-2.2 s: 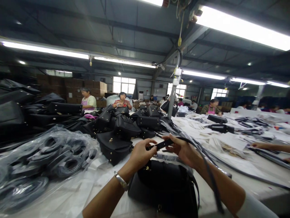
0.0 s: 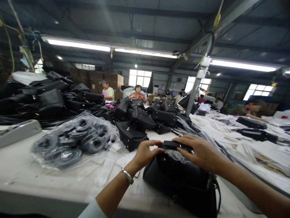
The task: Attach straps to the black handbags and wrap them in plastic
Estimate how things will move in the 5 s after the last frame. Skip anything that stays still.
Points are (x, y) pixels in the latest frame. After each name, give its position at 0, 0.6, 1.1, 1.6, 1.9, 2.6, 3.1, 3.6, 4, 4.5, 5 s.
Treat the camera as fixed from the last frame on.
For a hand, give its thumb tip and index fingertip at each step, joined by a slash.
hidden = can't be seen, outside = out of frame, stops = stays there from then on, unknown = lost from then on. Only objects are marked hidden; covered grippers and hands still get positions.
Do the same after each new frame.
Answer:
black handbag with gold clasp: (180, 183) (183, 184) (184, 184) (184, 187) (183, 188) (183, 187) (184, 190) (182, 185) (184, 186) (183, 186) (182, 186)
black strap in clear plastic sleeve: (174, 148) (173, 153) (173, 155) (172, 156) (172, 157) (174, 159) (175, 166) (175, 164) (175, 167) (173, 173) (166, 165)
left hand: (165, 150)/(164, 144) (169, 152)/(167, 145) (168, 152)/(166, 146) (170, 155)/(167, 147) (169, 155)/(166, 148) (172, 157)/(168, 149) (168, 157)/(165, 150) (166, 154)/(161, 146) (167, 159)/(161, 149) unknown
right hand: (180, 148)/(173, 141) (174, 148)/(170, 145) (172, 148)/(169, 147) (172, 148)/(168, 148) (172, 151)/(167, 148) (169, 149)/(166, 148) (168, 149)/(170, 148) (172, 149)/(168, 144) (171, 153)/(168, 149) (162, 158)/(160, 147) (164, 158)/(162, 154)

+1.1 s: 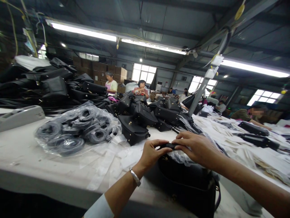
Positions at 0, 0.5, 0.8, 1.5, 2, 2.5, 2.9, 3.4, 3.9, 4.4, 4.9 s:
black handbag with gold clasp: (187, 182) (187, 185) (186, 186) (186, 185) (187, 188) (184, 182) (186, 183) (185, 184) (184, 184) (185, 185) (191, 187)
black strap in clear plastic sleeve: (177, 153) (176, 154) (176, 155) (178, 157) (179, 163) (178, 162) (178, 165) (176, 170) (169, 162) (169, 152) (179, 139)
left hand: (173, 149)/(170, 143) (174, 152)/(171, 145) (173, 152)/(170, 145) (176, 154)/(173, 147) (173, 155)/(169, 147) (170, 151)/(165, 143) (171, 156)/(165, 146) unknown
right hand: (177, 146)/(173, 144) (177, 146)/(172, 145) (176, 148)/(171, 145) (174, 146)/(170, 145) (173, 146)/(174, 145) (177, 146)/(173, 141) (175, 150)/(172, 146) (166, 155)/(165, 144) (168, 154)/(165, 150) (174, 153)/(172, 151) (174, 141)/(167, 122)

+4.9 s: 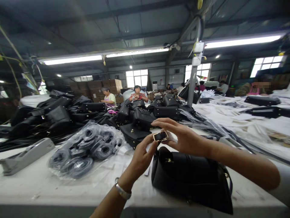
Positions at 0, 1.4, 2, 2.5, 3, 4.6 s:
black handbag with gold clasp: (190, 180) (181, 179) (188, 175) (193, 177) (194, 182) (190, 175)
black strap in clear plastic sleeve: (170, 137) (200, 132) (196, 135) (195, 137) (196, 137) (191, 133)
left hand: (157, 142)/(160, 136) (171, 138)/(170, 144) (171, 137)/(172, 131) (173, 139)/(176, 141) (169, 145)/(174, 147) (161, 149)/(159, 147)
right hand: (166, 140)/(153, 125) (182, 129)/(179, 131) (168, 145)/(164, 133) (168, 145)/(163, 138) (173, 144)/(167, 139) (221, 112)/(202, 114)

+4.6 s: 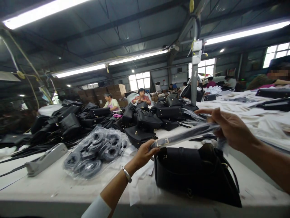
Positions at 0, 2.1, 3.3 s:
black handbag with gold clasp: (195, 174) (167, 153) (167, 153)
black strap in clear plastic sleeve: (193, 132) (215, 144) (215, 144)
left hand: (162, 148)/(161, 146) (237, 197)/(240, 182) (234, 204)/(241, 192)

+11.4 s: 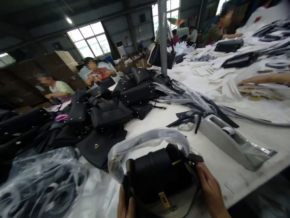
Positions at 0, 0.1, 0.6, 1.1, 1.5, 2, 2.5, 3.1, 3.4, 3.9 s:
black handbag with gold clasp: (159, 182) (160, 184) (165, 208) outside outside outside outside outside outside outside
black strap in clear plastic sleeve: (147, 137) (147, 136) (143, 202) hidden hidden hidden hidden hidden hidden hidden
left hand: (126, 191)/(124, 177) (128, 193)/(124, 178) outside/(121, 203) outside outside outside outside outside outside outside
right hand: (196, 166)/(190, 162) (194, 164)/(187, 161) outside/(213, 195) outside (172, 216)/(168, 202) outside outside outside outside outside

